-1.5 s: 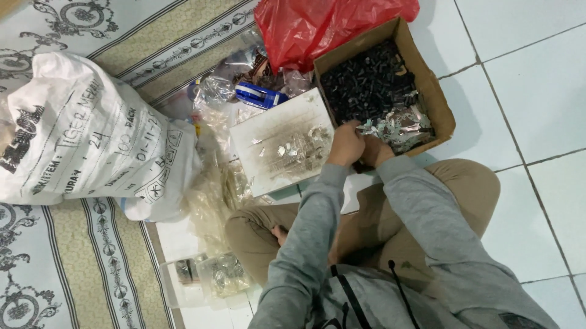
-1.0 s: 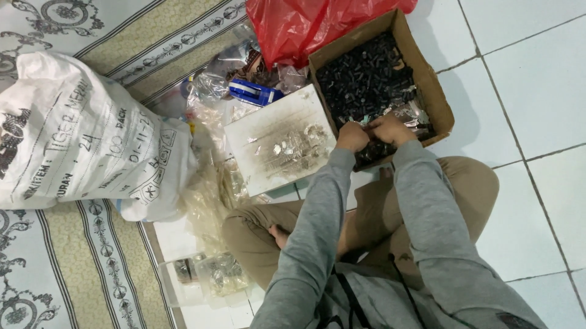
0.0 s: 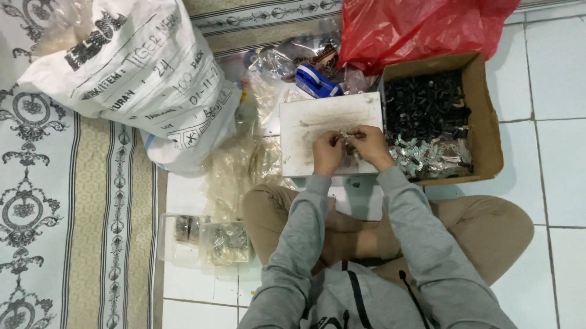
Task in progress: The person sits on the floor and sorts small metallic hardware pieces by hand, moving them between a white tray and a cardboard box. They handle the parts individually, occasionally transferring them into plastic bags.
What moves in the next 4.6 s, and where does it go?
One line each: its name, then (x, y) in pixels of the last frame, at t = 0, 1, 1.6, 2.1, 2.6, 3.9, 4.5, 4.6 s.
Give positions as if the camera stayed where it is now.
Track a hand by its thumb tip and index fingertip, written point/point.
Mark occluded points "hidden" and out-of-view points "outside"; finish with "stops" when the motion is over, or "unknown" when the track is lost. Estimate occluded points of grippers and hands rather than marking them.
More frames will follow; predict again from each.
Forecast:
first bunch of silver metal pieces: (346, 137) (334, 143) (334, 143) (334, 143) (334, 143) hidden hidden hidden
second bunch of silver metal pieces: hidden hidden (407, 159) (408, 154) (409, 154) (344, 140) stops
left hand: (341, 139)/(340, 134) (398, 165)/(399, 167) (407, 155)/(411, 155) (411, 156)/(414, 149) (412, 149)/(413, 144) (332, 144)/(334, 130) (334, 149)/(327, 133) (345, 145)/(341, 131)
right hand: (350, 138)/(349, 131) (419, 168)/(418, 172) (416, 163)/(416, 158) (417, 151)/(420, 153) (417, 151)/(419, 153) (347, 142)/(344, 136) (353, 145)/(350, 133) (374, 139)/(371, 128)

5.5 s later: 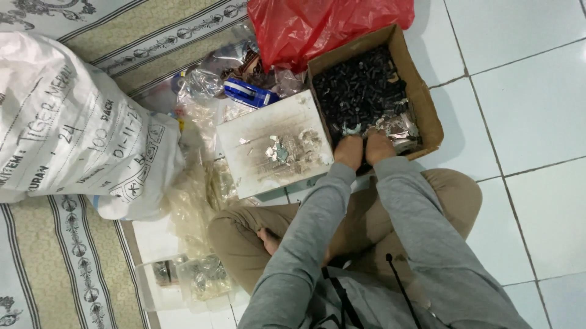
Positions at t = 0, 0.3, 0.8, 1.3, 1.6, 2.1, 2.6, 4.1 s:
third bunch of silver metal pieces: hidden hidden (372, 145) (370, 141) (369, 142) (369, 143) (372, 138) (288, 152)
left hand: (353, 143)/(353, 150) (358, 146)/(358, 150) (367, 152)/(362, 141) (369, 145)/(366, 139) (365, 140)/(363, 141) (367, 144)/(369, 140) (372, 145)/(370, 140) (272, 156)/(275, 145)
right hand: (373, 143)/(372, 135) (371, 145)/(369, 137) (376, 152)/(377, 143) (372, 151)/(377, 141) (370, 149)/(372, 140) (370, 148)/(375, 141) (373, 145)/(375, 143) (292, 152)/(287, 142)

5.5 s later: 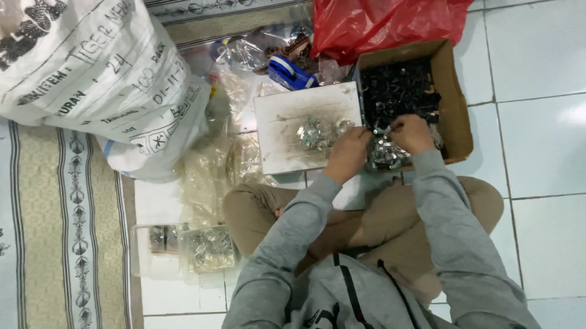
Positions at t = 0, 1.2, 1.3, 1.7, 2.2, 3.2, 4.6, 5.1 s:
small clear plastic bag: hidden hidden hidden hidden hidden hidden (233, 155) (264, 162)
fourth bunch of silver metal pieces: hidden (395, 145) (395, 143) (393, 142) (395, 142) (312, 137) (307, 138) (307, 138)
left hand: (362, 146)/(369, 135) (384, 149)/(383, 152) (384, 149)/(382, 152) (382, 148)/(381, 153) (389, 137)/(393, 137) (295, 139)/(293, 127) (236, 160)/(238, 160) (257, 157)/(260, 157)
right hand: (394, 132)/(391, 127) (403, 154)/(399, 151) (402, 154)/(399, 150) (400, 154)/(399, 149) (396, 145)/(401, 140) (324, 136)/(318, 125) (324, 144)/(320, 128) (297, 156)/(296, 153)

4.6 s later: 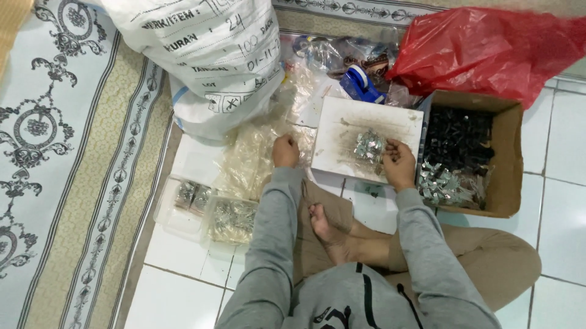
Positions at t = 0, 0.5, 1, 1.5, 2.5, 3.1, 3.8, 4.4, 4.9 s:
small clear plastic bag: (293, 139) (325, 153) (350, 173) (351, 174) (353, 180) (354, 184) (355, 182) (345, 173) (348, 150)
left hand: (294, 144)/(295, 145) (321, 146)/(324, 147) (354, 177)/(353, 170) (353, 178)/(355, 173) (358, 184)/(355, 180) (352, 179)/(351, 177) (364, 195)/(363, 170) (353, 176)/(351, 160) (356, 152)/(350, 135)
right hand: (387, 156)/(388, 140) (362, 157)/(359, 154) (356, 167)/(357, 168) (354, 172)/(355, 168) (357, 175)/(355, 173) (356, 184)/(358, 181) (367, 179)/(366, 178) (357, 176)/(352, 170) (365, 157)/(362, 137)

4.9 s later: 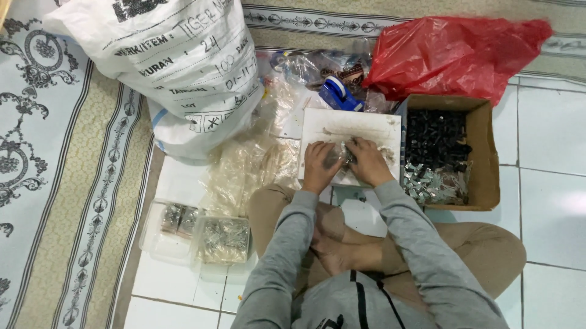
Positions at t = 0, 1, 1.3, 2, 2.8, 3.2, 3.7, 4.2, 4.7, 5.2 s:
right hand: (351, 163)/(346, 144) (358, 153)/(359, 148) (357, 148)/(361, 142) (348, 151)/(349, 140) (342, 150)/(342, 147) (355, 146)/(353, 136) (340, 160)/(353, 141) (352, 155)/(352, 148) (357, 149)/(361, 140) (347, 152)/(344, 145)

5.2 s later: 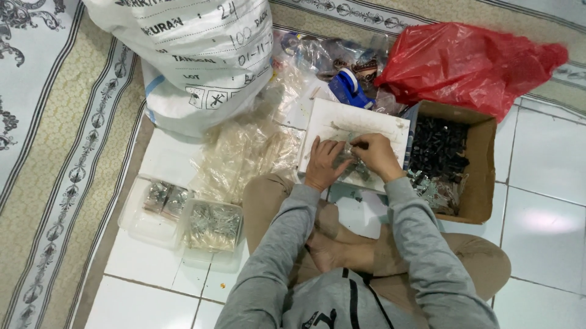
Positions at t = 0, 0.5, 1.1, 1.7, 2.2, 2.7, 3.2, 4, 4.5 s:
right hand: (354, 150)/(351, 142) (365, 175)/(378, 155) (357, 163)/(364, 152) (364, 153)/(369, 146) (355, 151)/(353, 142) (362, 142)/(358, 135) (362, 168)/(366, 162) (361, 147)/(367, 137) (355, 153)/(360, 142)

